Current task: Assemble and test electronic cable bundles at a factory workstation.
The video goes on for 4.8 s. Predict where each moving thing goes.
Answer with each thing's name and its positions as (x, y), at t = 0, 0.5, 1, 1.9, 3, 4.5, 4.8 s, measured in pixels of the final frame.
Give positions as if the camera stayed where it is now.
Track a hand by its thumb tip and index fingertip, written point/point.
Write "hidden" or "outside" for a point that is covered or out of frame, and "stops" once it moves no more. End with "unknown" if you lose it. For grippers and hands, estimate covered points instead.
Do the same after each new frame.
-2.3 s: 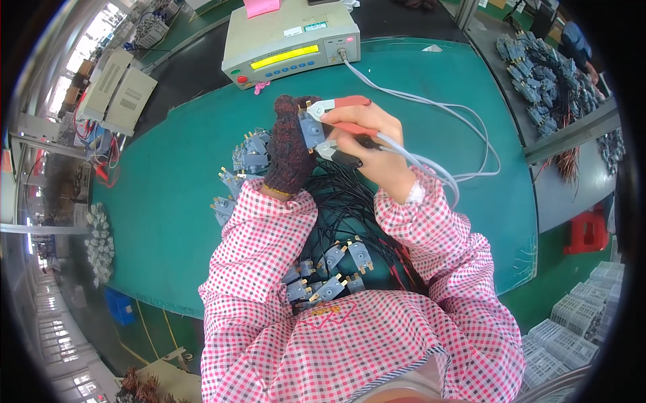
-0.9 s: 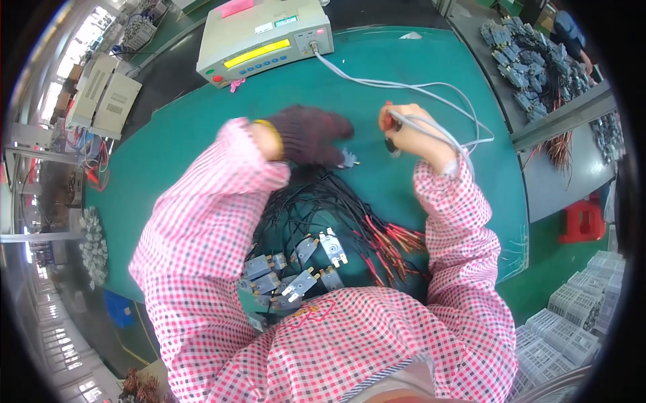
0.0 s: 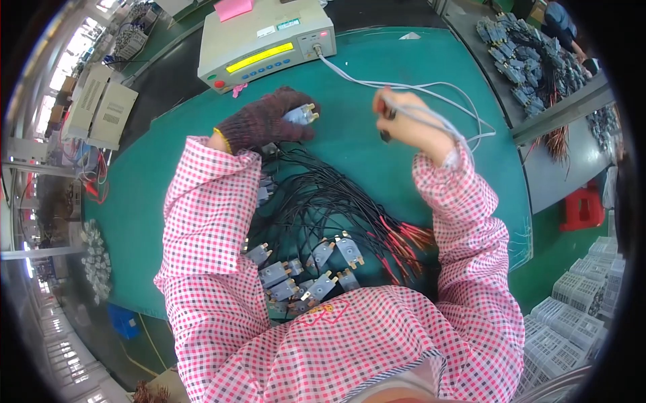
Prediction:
red and black test clips with grey leads: (385, 114) (302, 75) (272, 111) (260, 127) (266, 122) (259, 124) (258, 125)
blue-grey connector with brass terminals: (301, 116) (265, 157) (227, 109) (232, 124) (236, 123) (245, 126) (244, 127)
left hand: (308, 128)/(308, 98) (269, 179)/(285, 148) (232, 109)/(233, 98) (249, 129)/(234, 112) (236, 124)/(237, 110) (247, 148)/(243, 121) (242, 132)/(243, 112)
right hand: (383, 121)/(381, 112) (303, 68)/(304, 52) (284, 109)/(272, 97) (269, 136)/(254, 123) (280, 126)/(262, 113) (276, 126)/(255, 112) (271, 130)/(253, 115)

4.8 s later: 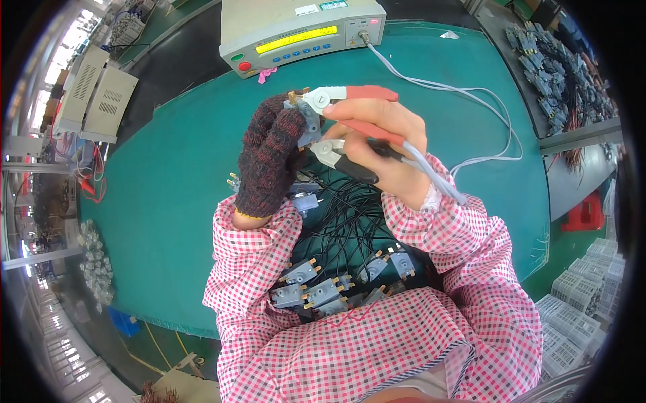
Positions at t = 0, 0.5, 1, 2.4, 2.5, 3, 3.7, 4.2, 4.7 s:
red and black test clips with grey leads: (341, 124) (339, 125) (338, 124) (497, 64) stops
bundle of black cables with blue-grey connectors: (338, 222) (338, 222) (338, 222) (347, 225) (346, 224) (305, 233) (306, 260) (307, 268) (306, 244)
left hand: (299, 126)/(297, 101) (301, 139)/(300, 105) (296, 119)/(295, 98) (422, 298)/(427, 276) (417, 295)/(419, 276) (405, 277)/(379, 262) (404, 261)/(426, 236) (395, 258)/(413, 236) (413, 191)/(389, 175)
right hand: (348, 130)/(332, 109) (346, 133)/(329, 112) (340, 134)/(327, 111) (424, 201)/(425, 194) (431, 204)/(431, 197) (403, 212)/(391, 207) (414, 205)/(387, 196) (399, 193)/(378, 183) (366, 202)/(352, 212)

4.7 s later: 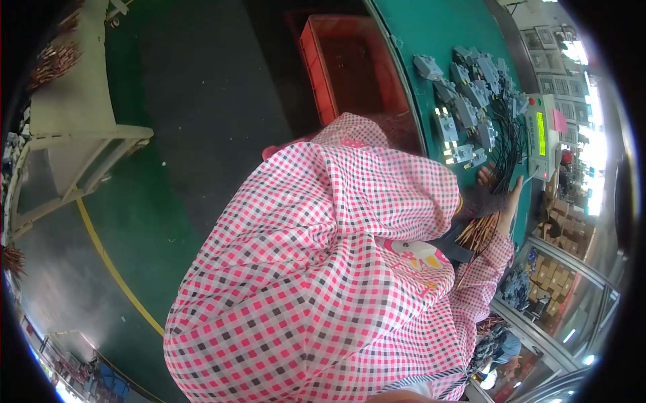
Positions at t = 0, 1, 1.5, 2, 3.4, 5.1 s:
bundle of black cables with blue-grey connectors: (490, 131) (496, 124) (477, 132) (477, 131) (524, 203) (515, 350)
left hand: (492, 202)/(492, 185) (497, 201)/(489, 194) (482, 191)/(479, 185) (484, 173)/(483, 163) (495, 246)/(487, 250) (503, 374)/(504, 377)
right hand: (518, 174)/(491, 162) (512, 175)/(503, 174) (490, 174)/(486, 179) (487, 177)/(481, 182) (504, 243)/(509, 231) (505, 371)/(509, 369)

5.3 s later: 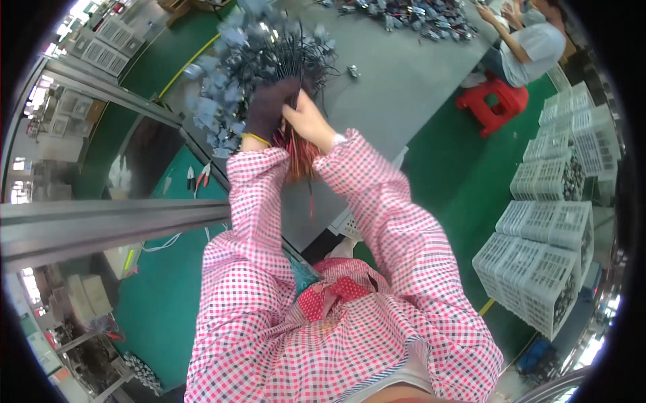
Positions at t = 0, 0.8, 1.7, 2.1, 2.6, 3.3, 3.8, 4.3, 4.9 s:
bundle of black cables with blue-grey connectors: (268, 76) (244, 90) (244, 90) (244, 90) (244, 90) (244, 90) (244, 90) (244, 90) hidden
bundle of black cables with silver connectors: (142, 372) (142, 372) (142, 372) (142, 372) (142, 372) (146, 367) (159, 354) (164, 342) (164, 342)
left hand: (285, 93)/(292, 91) (298, 333)/(288, 330) outside outside outside (146, 380)/(139, 376) (156, 376)/(156, 374) (174, 382)/(173, 379) (149, 373)/(147, 371)
right hand: (272, 111)/(270, 96) (349, 278)/(338, 267) (325, 391)/(325, 383) outside/(279, 399) outside/(220, 402) (177, 390)/(180, 386) (153, 392)/(154, 392) (153, 376)/(152, 374) (157, 369)/(156, 369)

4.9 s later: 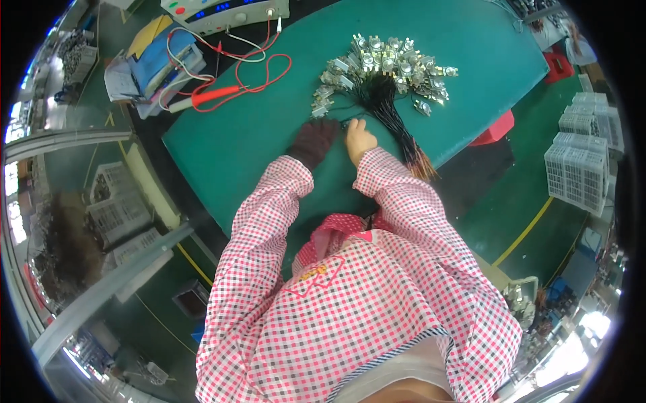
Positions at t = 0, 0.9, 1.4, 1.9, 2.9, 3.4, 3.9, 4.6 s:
silver connector on black wire: (347, 124) (359, 160) (354, 163) (360, 153) hidden hidden hidden hidden
silver connector on black wire: hidden (320, 105) (320, 105) (319, 101) (339, 135) (347, 141) hidden hidden
left hand: (326, 137)/(334, 122) (341, 155)/(335, 138) (338, 162)/(331, 146) (316, 141)/(310, 128) (338, 147)/(328, 147) (341, 148)/(328, 151) (317, 94)/(321, 77) (328, 137)/(320, 125)
right hand: (348, 131)/(356, 125) (356, 170)/(370, 167) (363, 171)/(367, 173) (326, 112)/(317, 102) (354, 152)/(350, 147) (335, 107)/(324, 101) (326, 138)/(315, 130) (337, 166)/(336, 160)

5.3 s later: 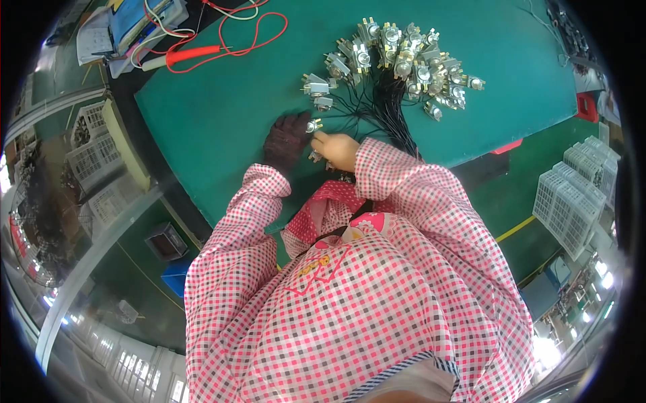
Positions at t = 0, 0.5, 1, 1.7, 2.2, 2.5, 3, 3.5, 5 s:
left hand: (309, 135)/(307, 115) (308, 133)/(307, 115) (325, 159)/(322, 140) (315, 104)/(317, 91) (311, 118)/(314, 102) (309, 119)/(309, 105) (322, 157)/(318, 142) (328, 157)/(315, 135) (318, 151)/(308, 146)
right hand: (325, 159)/(316, 148) (328, 158)/(317, 147) (322, 115)/(319, 103) (327, 135)/(321, 124) (321, 136)/(321, 125) (322, 138)/(322, 127) (315, 114)/(312, 92) (308, 113)/(304, 104) (316, 128)/(311, 117)

